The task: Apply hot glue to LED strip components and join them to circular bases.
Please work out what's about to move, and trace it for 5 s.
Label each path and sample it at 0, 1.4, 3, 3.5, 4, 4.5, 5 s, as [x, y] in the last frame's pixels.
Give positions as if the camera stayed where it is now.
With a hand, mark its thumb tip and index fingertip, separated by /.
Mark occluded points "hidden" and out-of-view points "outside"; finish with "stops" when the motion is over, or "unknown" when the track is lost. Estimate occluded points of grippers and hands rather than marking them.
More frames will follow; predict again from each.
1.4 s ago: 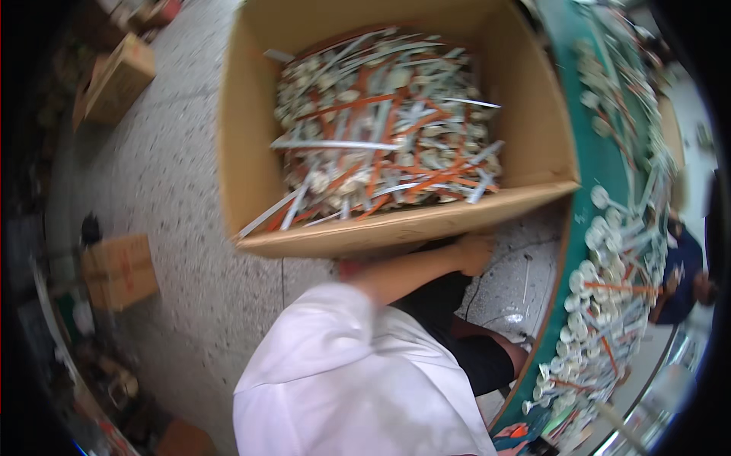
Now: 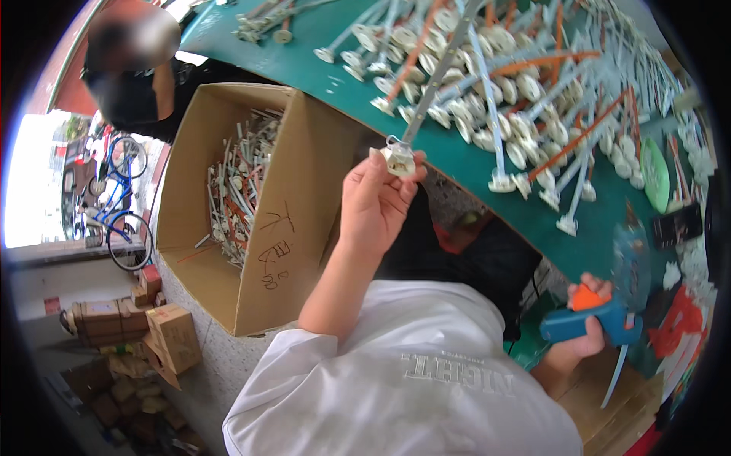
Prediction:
blue hot glue gun: [623, 291] [496, 297] [474, 302] [482, 301] [481, 301] [519, 298] [502, 293]
LED strip with round white base: [440, 71] [506, 166] [488, 151] [498, 158] [488, 142] [546, 179] [546, 205]
left hand: [359, 152]/[406, 148] [419, 215]/[450, 193] [420, 203]/[447, 194] [424, 207]/[454, 199] [422, 199]/[447, 185] [450, 213]/[431, 185] [452, 218]/[441, 199]
right hand: [595, 319]/[604, 284] [471, 326]/[478, 325] [470, 324]/[484, 289] [469, 328]/[488, 291] [477, 318]/[489, 290] [492, 329]/[496, 315] [484, 330]/[482, 320]

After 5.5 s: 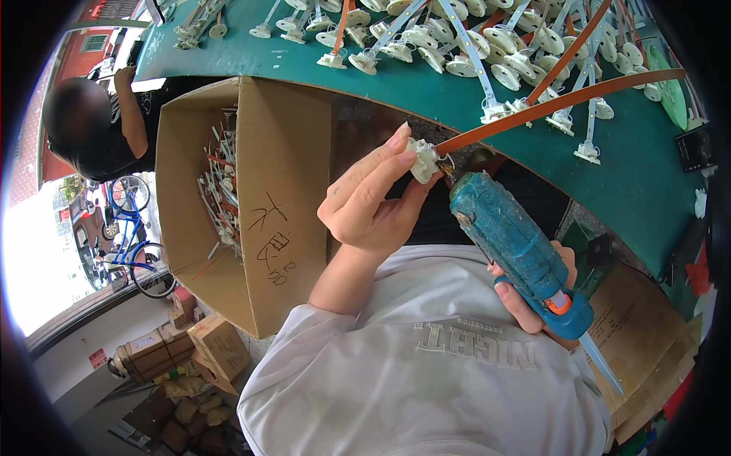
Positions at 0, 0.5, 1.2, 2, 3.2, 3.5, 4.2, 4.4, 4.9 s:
blue hot glue gun: [517, 249] [519, 248] [504, 254] [577, 273] [658, 190] [661, 186] [667, 193] [661, 186] [663, 198]
LED strip with round white base: [548, 106] [547, 105] [531, 88] [577, 106] outside outside hidden hidden hidden
left hand: [436, 166]/[411, 147] [431, 165]/[412, 149] [422, 156]/[409, 146] [453, 183]/[417, 139] [319, 54]/[290, 54] [313, 56]/[292, 55] [204, 62]/[201, 62] [199, 47]/[195, 43] [213, 45]/[201, 37]
right hand: [502, 289]/[509, 289] [505, 293]/[507, 292] [497, 292]/[501, 274] [576, 321]/[560, 308] [669, 204]/[659, 187] [668, 198]/[662, 182] [664, 207]/[658, 180] [657, 206]/[654, 181] [657, 217]/[655, 190]

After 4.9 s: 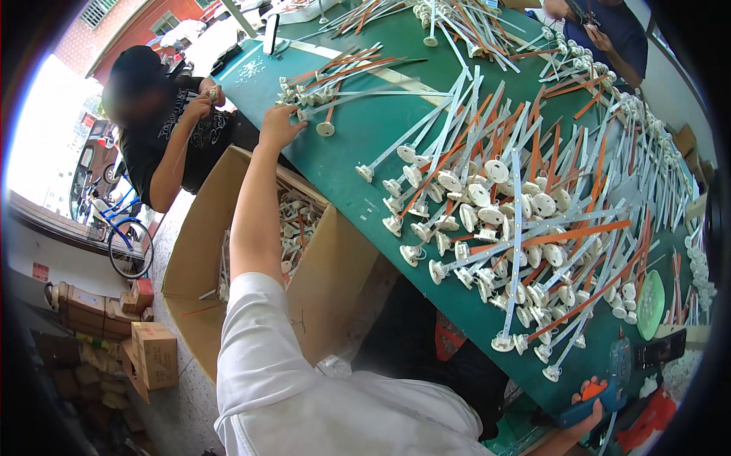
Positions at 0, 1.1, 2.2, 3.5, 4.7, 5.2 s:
blue hot glue gun: [611, 385] [514, 438] [506, 443] [507, 445] [594, 416] [594, 416]
LED strip with round white base: [337, 82] [554, 373] [556, 375] [544, 375] [583, 410] [571, 422]
left hand: [304, 122]/[298, 106] [464, 386]/[461, 346] [463, 402]/[466, 356] [446, 392]/[475, 366] [494, 412]/[507, 379] [494, 423]/[504, 400]
right hand: [600, 399]/[607, 378] outside/[489, 437] outside/[474, 444] outside/[477, 447] [585, 408]/[591, 401] [523, 414]/[530, 407]

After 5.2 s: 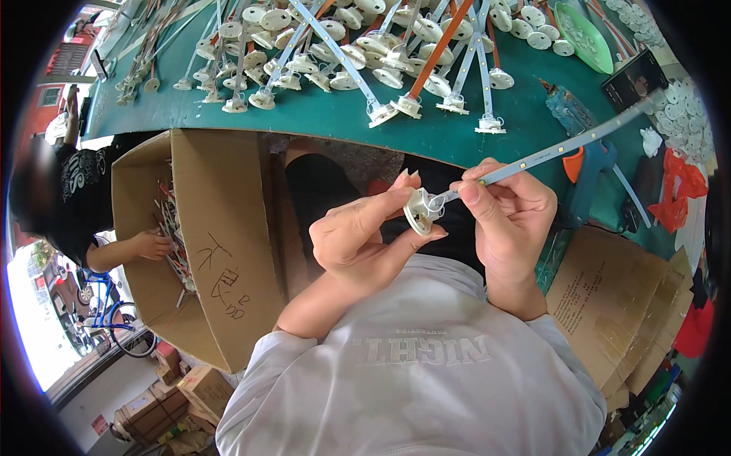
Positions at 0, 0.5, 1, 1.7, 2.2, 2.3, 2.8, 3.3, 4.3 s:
blue hot glue gun: [585, 142] [585, 142] [584, 146] [588, 148] [616, 153] [621, 156] [599, 126] [620, 144] [581, 236]
LED strip with round white base: [548, 154] [525, 118] [196, 41] [198, 35] [198, 35] [198, 35] hidden hidden hidden
LED strip with round white base: hidden hidden hidden [173, 40] [173, 40] [178, 34] [154, 23] [124, 77] [538, 61]
left hand: [444, 229]/[416, 179] [408, 199]/[374, 149] [201, 98]/[185, 102] [186, 117]/[168, 123] [161, 75]/[146, 79] [163, 64]/[149, 66] [139, 53]/[135, 56] [152, 62]/[156, 57] [540, 132]/[541, 128]
right hand: [466, 188]/[470, 173] [475, 177]/[483, 134] [605, 177]/[605, 183] [583, 187]/[588, 175] [594, 176]/[599, 147] [597, 180]/[601, 152] [577, 168]/[574, 133] [580, 165]/[572, 137] [527, 263]/[547, 226]

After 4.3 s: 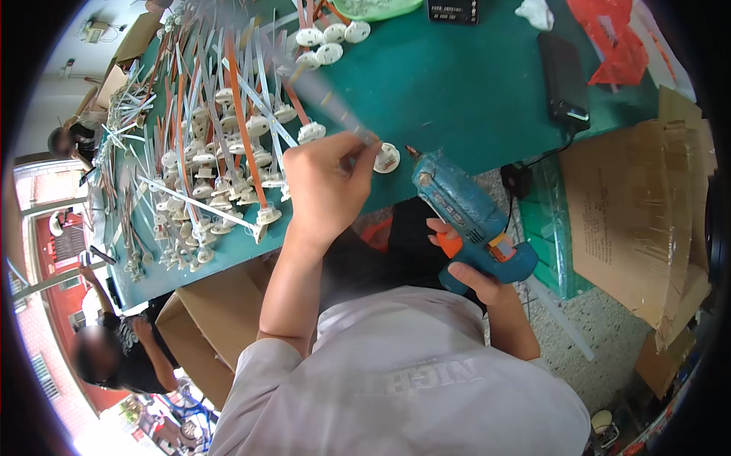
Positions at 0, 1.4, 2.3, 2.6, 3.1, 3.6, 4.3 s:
blue hot glue gun: [471, 219] [444, 219] [452, 230] [445, 205] [445, 197] [440, 197] [530, 187]
LED strip with round white base: [320, 93] [323, 97] [252, 103] [322, 69] [321, 68] [323, 67] [309, 43]
left hand: [371, 149]/[369, 145] [374, 149]/[374, 142] [366, 128]/[373, 122] [366, 115]/[371, 107] [367, 116]/[372, 108] [369, 113]/[372, 105] [329, 87]/[320, 75]
right hand: [453, 267]/[453, 219] [436, 247]/[445, 246] [442, 254]/[445, 241] [432, 227]/[439, 219] [431, 220]/[441, 213] [433, 220]/[444, 213] [517, 204]/[518, 193]

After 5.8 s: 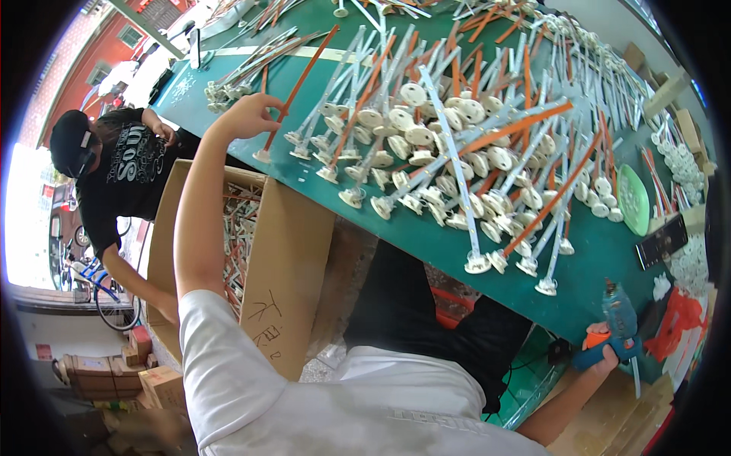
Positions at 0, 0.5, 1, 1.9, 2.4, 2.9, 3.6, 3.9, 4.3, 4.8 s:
blue hot glue gun: [617, 328] [624, 324] [613, 313] [575, 366] [548, 358] [554, 357] [557, 357] [553, 354] [558, 359] [569, 357]
LED strip with round white base: [265, 78] [262, 80] [262, 62] [640, 252] [631, 264] [636, 274] [648, 264] [649, 257] [652, 275] [639, 250]
left hand: [277, 125]/[286, 111] [271, 84]/[261, 82] [242, 73]/[247, 74] [581, 286]/[580, 283] [579, 289]/[581, 286] [585, 292]/[589, 287] [587, 290]/[589, 287] [583, 288]/[584, 285] [597, 295]/[600, 292] [588, 281]/[593, 279]
right hand: [609, 349]/[608, 325] [620, 340]/[613, 323] [613, 329]/[604, 310] [553, 380]/[566, 367] [530, 370]/[539, 368] [538, 368]/[543, 367] [546, 372]/[553, 371] [537, 371]/[546, 368] [539, 374]/[549, 375] [550, 369]/[559, 365]

